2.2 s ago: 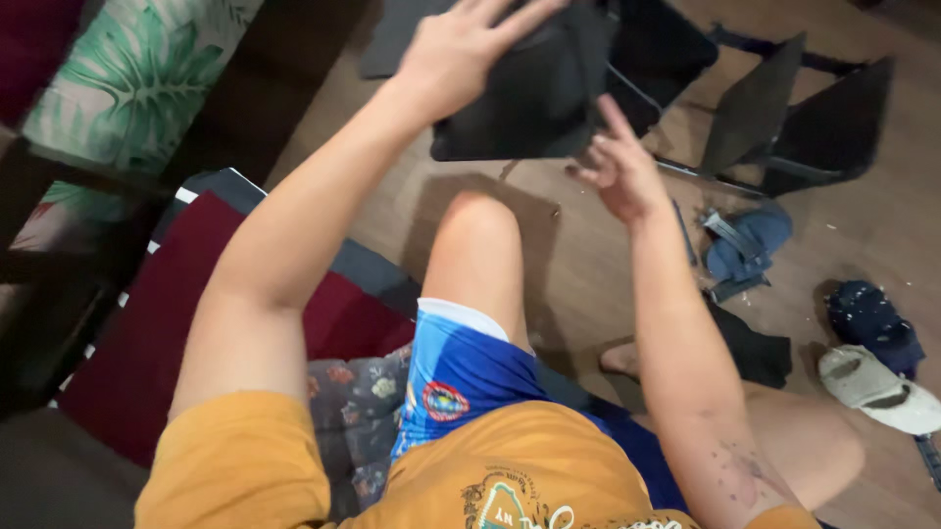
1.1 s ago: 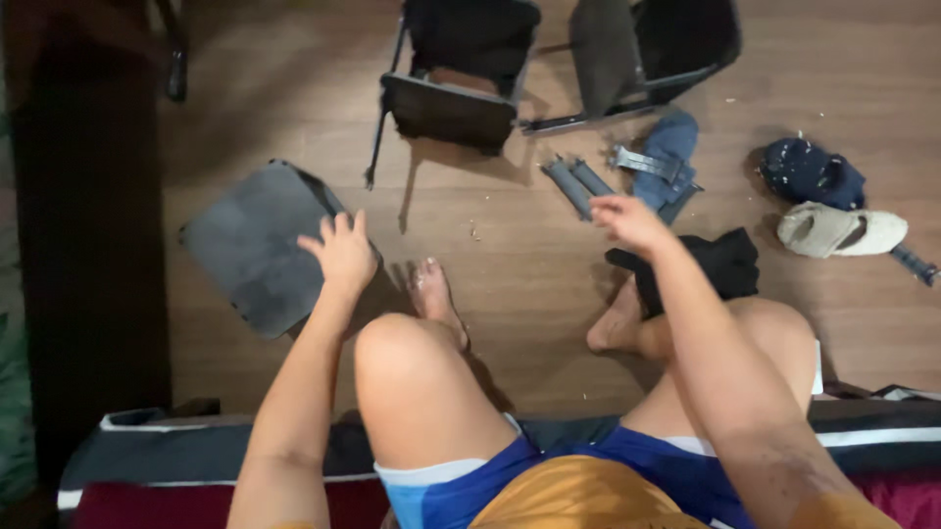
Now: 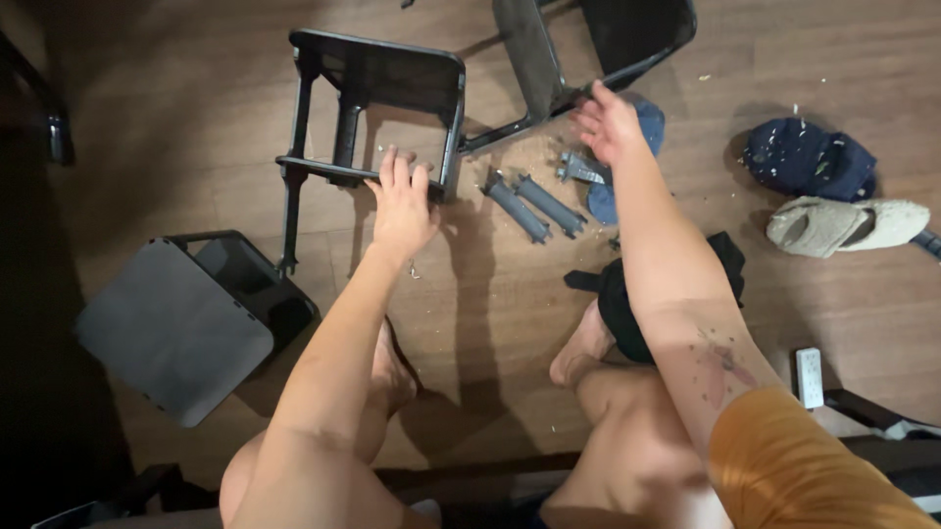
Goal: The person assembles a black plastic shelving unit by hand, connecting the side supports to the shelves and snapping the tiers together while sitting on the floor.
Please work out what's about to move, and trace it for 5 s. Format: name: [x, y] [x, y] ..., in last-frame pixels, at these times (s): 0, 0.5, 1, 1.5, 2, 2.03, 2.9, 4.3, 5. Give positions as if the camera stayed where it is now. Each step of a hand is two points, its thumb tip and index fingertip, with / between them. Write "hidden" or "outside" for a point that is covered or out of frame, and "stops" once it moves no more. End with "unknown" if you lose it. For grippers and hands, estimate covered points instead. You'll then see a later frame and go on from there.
black plastic shelf section with grey top: [188, 326] [188, 326] [188, 326] [188, 326] [188, 326] [188, 326] [188, 326] [184, 290] [207, 254]
black plastic side support: [548, 204] [545, 208] [525, 241] [543, 215] [522, 501] [527, 528] outside [64, 374] [9, 293]
black two-tier shelf section: [375, 115] [372, 111] [365, 115] [360, 122] [377, 88] stops
left hand: [433, 210]/[428, 167] [442, 214]/[430, 161] [444, 221]/[428, 162] [438, 229]/[420, 154] [483, 332]/[493, 316] [488, 342]/[494, 324] [508, 425]/[500, 416] [149, 330]/[153, 322] [85, 258]/[101, 264]
right hand: [596, 86]/[591, 89] [558, 235]/[567, 207] [524, 255]/[547, 233] [526, 215]/[544, 220] [565, 356]/[533, 323] [584, 379]/[542, 340] [589, 363]/[596, 357] [281, 276]/[269, 247] [302, 289]/[263, 253]

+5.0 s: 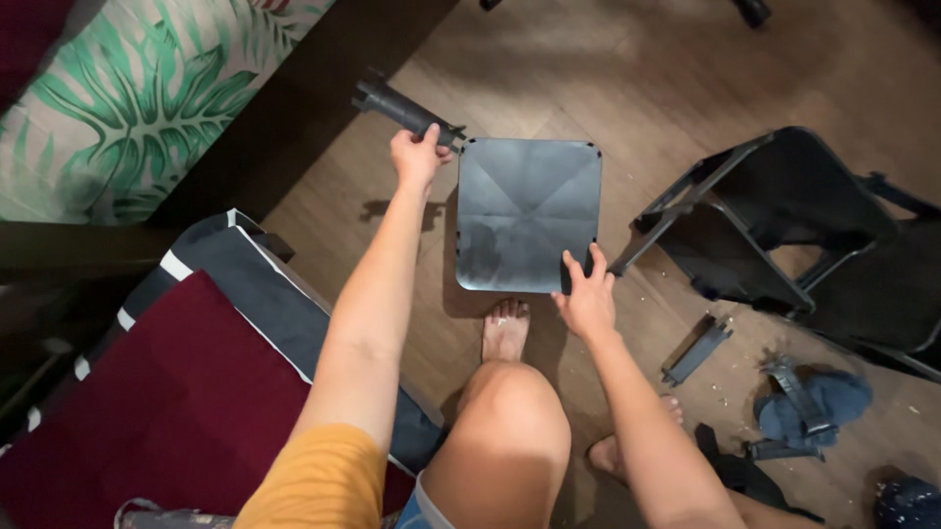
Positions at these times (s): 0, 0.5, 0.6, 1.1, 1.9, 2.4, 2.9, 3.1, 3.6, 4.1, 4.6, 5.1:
black plastic shelf section with grey top: [528, 215] [530, 219] [528, 220] [526, 237] [526, 237] [525, 248] [542, 257] [547, 255] [540, 262] [558, 246] stops
black plastic side support: [406, 112] [438, 114] [450, 112] [859, 318] [860, 396] [461, 184] [457, 161] [474, 157] [486, 177] [515, 174] [528, 156] [528, 156]
black plastic side support: [697, 350] [697, 350] [697, 350] [697, 350] [697, 350] [697, 350] [697, 350] [697, 350] [697, 350] [697, 350] [691, 356] [906, 409]
left hand: [432, 125]/[430, 135] [457, 133]/[453, 138] [474, 137]/[470, 147] [780, 337]/[777, 323] [813, 386]/[782, 377] [476, 169]/[481, 160] [466, 167]/[458, 184] [477, 166]/[470, 174] [482, 182]/[476, 182] [504, 189]/[486, 166] [532, 302]/[527, 274] [891, 429]/[896, 391]
right hand: [557, 298]/[565, 253] [552, 301]/[564, 257] [558, 303]/[570, 263] [769, 360]/[791, 353] [860, 456]/[897, 445] [606, 268]/[609, 261] [554, 231]/[557, 226] [540, 255]/[547, 242] [534, 266]/[542, 248] [710, 387]/[717, 389] [667, 370]/[681, 373] [814, 421]/[823, 403]

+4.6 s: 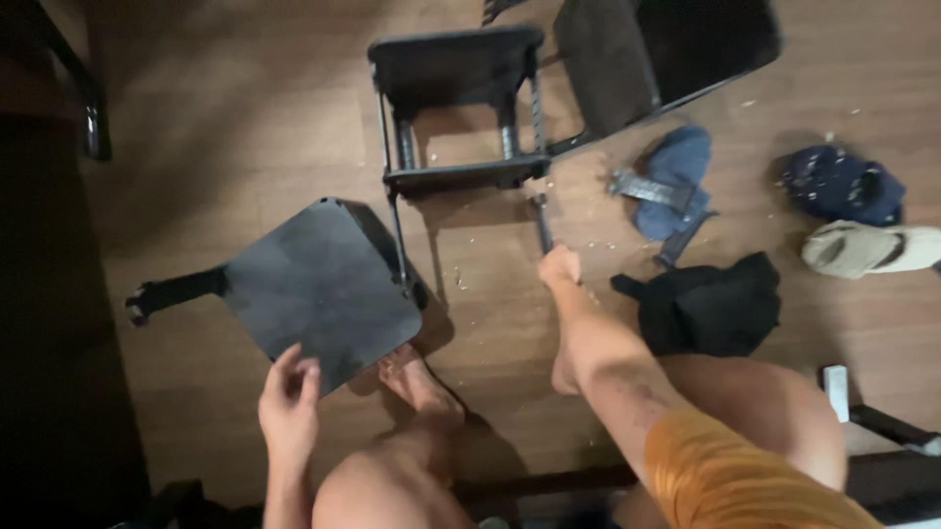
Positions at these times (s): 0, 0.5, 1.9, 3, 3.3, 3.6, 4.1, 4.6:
black plastic shelf section with grey top: [321, 294] [321, 294] [321, 294] [313, 282] [311, 285] [314, 277] [291, 300] [291, 300]
black plastic side support: [543, 228] [611, 337] [311, 436] [242, 201] [248, 207] [258, 194] [260, 210] [260, 210]
left hand: [314, 370]/[294, 349] [544, 280]/[534, 233] [393, 344]/[363, 307] [311, 333]/[315, 290] [310, 338]/[315, 293] [334, 345]/[312, 290] [348, 312]/[327, 279] [394, 237]/[351, 222]
right hand: [540, 254]/[555, 243] [532, 295]/[534, 268] [374, 287]/[389, 277] [296, 159]/[305, 159] [299, 173]/[302, 166] [305, 178]/[303, 159] [652, 109]/[649, 100] [554, 156]/[570, 130]

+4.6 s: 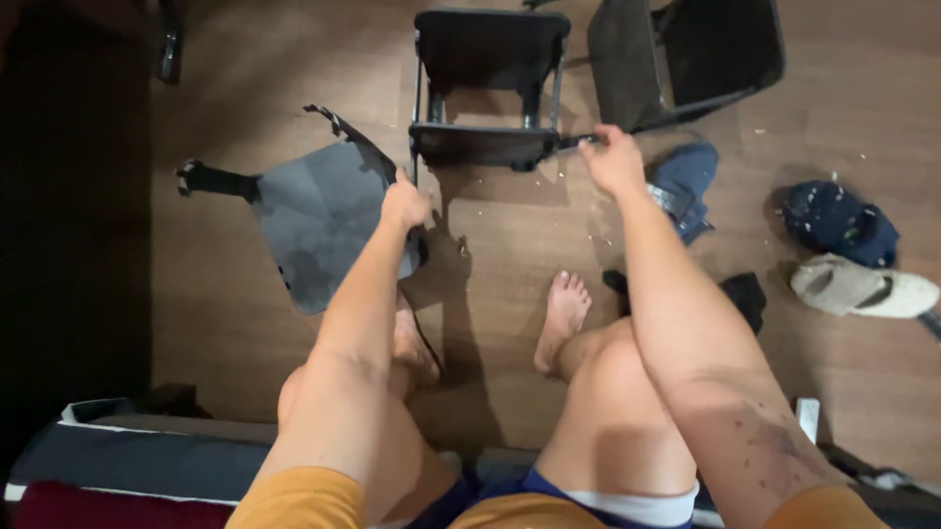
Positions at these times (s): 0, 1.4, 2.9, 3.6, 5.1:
black two-tier shelf section: [488, 88] [527, 100] [734, 110] [709, 107] [773, 128]
left hand: [430, 189]/[397, 170] [419, 177]/[422, 130] [504, 164]/[497, 150] [458, 152]/[465, 109] [596, 199]/[598, 150]
right hand: [581, 145]/[599, 127] [562, 154]/[561, 168] [772, 143]/[772, 168] [762, 139]/[764, 157] [749, 195]/[793, 178]

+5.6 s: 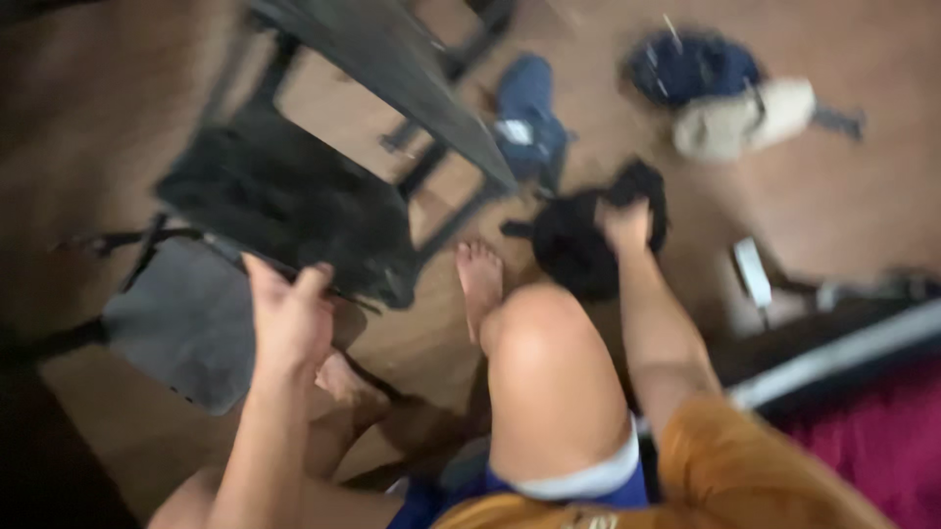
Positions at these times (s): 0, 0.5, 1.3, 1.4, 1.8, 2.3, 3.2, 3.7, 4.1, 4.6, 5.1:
black two-tier shelf section: [338, 147] [312, 172] [395, 92] [422, 105] [363, 106] [370, 49] [380, 34] [388, 73] [338, 30] [257, 86] [283, 61]
black cloth: [591, 235] [650, 225] [402, 266] [382, 231] [367, 222] [381, 172] [310, 268] [287, 301] [320, 276] [391, 278] [392, 296]
left hand: [324, 267]/[267, 206] [313, 279]/[252, 228] [355, 262]/[349, 231] [358, 258]/[363, 228] [355, 309]/[348, 274] [365, 288]/[350, 256] [362, 249]/[349, 208] [335, 232]/[327, 200] [336, 233]/[329, 212] [312, 243]/[283, 214] [338, 245]/[333, 219]
right hand: [595, 194]/[623, 189] [755, 240]/[741, 214] [318, 321]/[315, 275] [307, 256]/[310, 210] outside [282, 21]/outside [195, 255]/[171, 198] [212, 366]/[228, 319] [279, 292]/[283, 243] [414, 234]/[416, 222] [307, 187]/[302, 152]

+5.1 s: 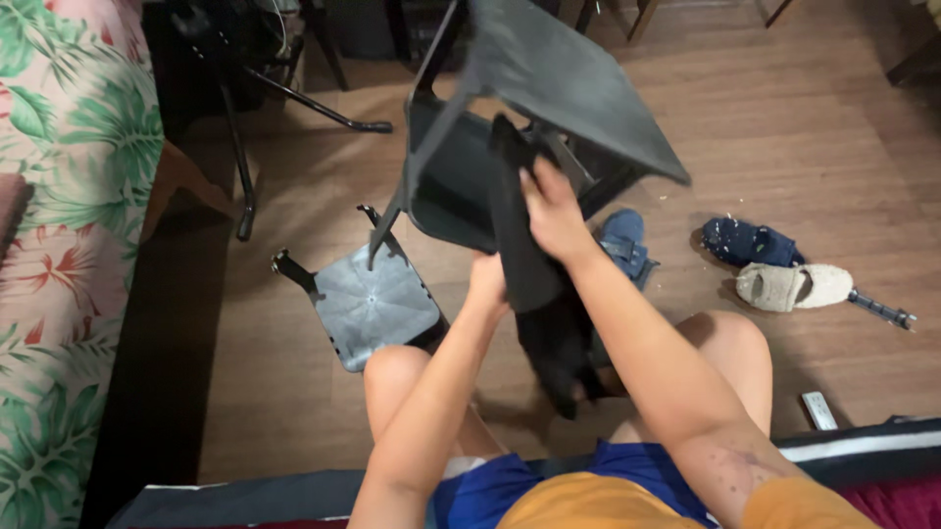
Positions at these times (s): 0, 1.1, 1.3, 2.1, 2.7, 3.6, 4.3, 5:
black two-tier shelf section: [529, 125] [514, 120] [516, 122] [459, 113] [517, 134] [493, 122] [498, 103] [536, 116]
black cloth: [541, 272] [519, 236] [513, 225] [579, 249] [561, 284] [690, 232] [573, 216] [610, 253]
left hand: [513, 234]/[508, 225] [503, 245]/[499, 222] [502, 246]/[499, 223] [463, 210]/[474, 183] [509, 212]/[524, 202] [483, 200]/[485, 164] [505, 202]/[528, 184] [508, 231]/[514, 189]
right hand: [529, 177]/[526, 165] [499, 129]/[502, 120] [496, 115]/[494, 103] [655, 217]/[650, 200] [625, 159]/[616, 139] [781, 204]/[763, 166] [546, 127]/[548, 113] [694, 127]/[663, 110]

